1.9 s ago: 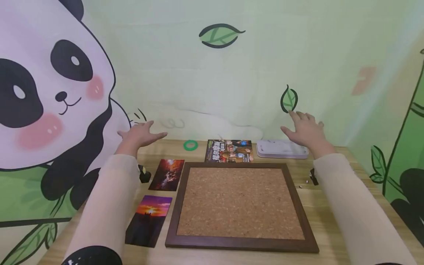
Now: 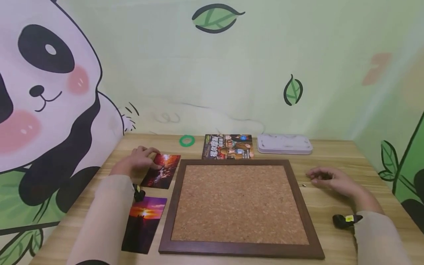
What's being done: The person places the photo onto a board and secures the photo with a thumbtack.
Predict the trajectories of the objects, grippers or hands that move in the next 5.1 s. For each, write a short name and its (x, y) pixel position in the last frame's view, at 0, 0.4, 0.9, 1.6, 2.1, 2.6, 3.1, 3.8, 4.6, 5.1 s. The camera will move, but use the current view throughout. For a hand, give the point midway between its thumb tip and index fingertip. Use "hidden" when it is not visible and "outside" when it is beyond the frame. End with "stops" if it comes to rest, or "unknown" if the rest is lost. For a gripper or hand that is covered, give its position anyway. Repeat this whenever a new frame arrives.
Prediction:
red autumn forest stream photo: (162, 172) (162, 170) (163, 167) (162, 166) (168, 143) (197, 171) (200, 177) (200, 189) (200, 194) (201, 195)
small metal thumbtack: (311, 179) (310, 181) (310, 180) (310, 181) (311, 179) (310, 179) (311, 174) (311, 174) (310, 171) (264, 152)
left hand: (162, 157) (160, 158) (162, 154) (156, 149) (155, 130) (186, 151) (188, 159) (192, 169) (193, 172) (193, 173)
right hand: (299, 174) (299, 176) (299, 176) (299, 176) (301, 175) (301, 175) (302, 171) (303, 170) (301, 167) (258, 152)

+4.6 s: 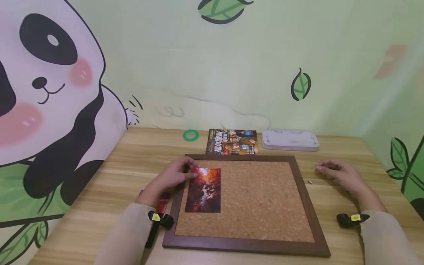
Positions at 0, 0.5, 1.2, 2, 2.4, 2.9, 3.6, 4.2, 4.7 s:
small metal thumbtack: (316, 169) (270, 149) (204, 161) (207, 171) stops
right hand: (307, 164) (264, 149) (202, 156) (204, 168) stops

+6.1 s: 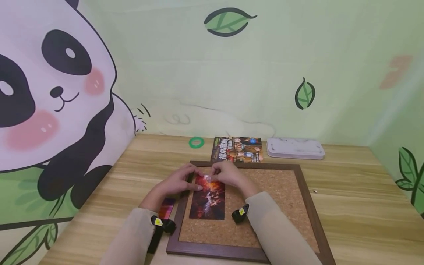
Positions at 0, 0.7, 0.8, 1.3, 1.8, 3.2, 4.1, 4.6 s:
left hand: (201, 178) (201, 178) (201, 178) (202, 177) (201, 178) (200, 177) (200, 177) (180, 171)
right hand: (208, 174) (206, 175) (206, 174) (206, 174) (207, 174) (208, 170) (213, 164) (207, 165)

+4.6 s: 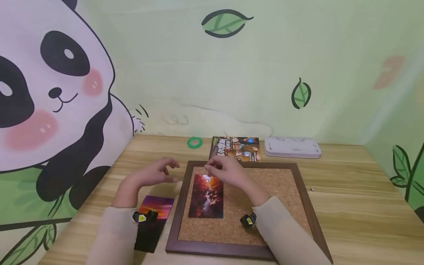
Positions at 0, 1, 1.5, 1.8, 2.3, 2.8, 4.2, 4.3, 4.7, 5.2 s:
purple sunset photo: (152, 222) (159, 193) stops
left hand: (179, 171) (157, 170) (158, 172) (157, 173) (156, 178) stops
right hand: (205, 165) (308, 170) (308, 179) (306, 181) (305, 183) (305, 183) (302, 184) stops

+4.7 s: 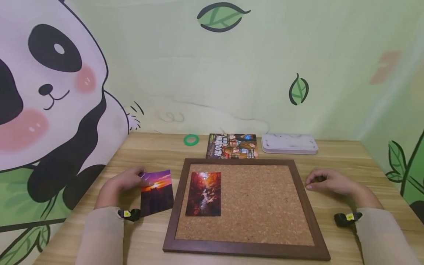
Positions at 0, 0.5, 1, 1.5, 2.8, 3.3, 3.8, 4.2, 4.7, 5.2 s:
purple sunset photo: (157, 192) (157, 192) (157, 192) (157, 192) (153, 190) (150, 161) (178, 156) (209, 161) (241, 175) (246, 185)
small metal thumbtack: (306, 185) (305, 184) (305, 184) (304, 184) (305, 183) (304, 180) (304, 180) (303, 172) (276, 163) (250, 159)
left hand: (153, 177) (153, 177) (153, 177) (153, 177) (151, 172) (143, 146) (166, 140) (195, 144) (230, 153) (235, 162)
right hand: (298, 181) (297, 181) (295, 181) (294, 179) (295, 178) (293, 175) (293, 176) (291, 170) (269, 162) (245, 158)

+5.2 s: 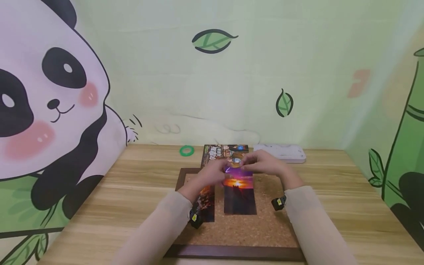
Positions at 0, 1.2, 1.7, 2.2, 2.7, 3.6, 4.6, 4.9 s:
small metal thumbtack: (242, 166) (237, 180) stops
left hand: (228, 169) (226, 177) stops
right hand: (237, 165) (233, 177) (232, 178) (233, 178) (235, 175) (234, 178) (233, 176) (233, 175)

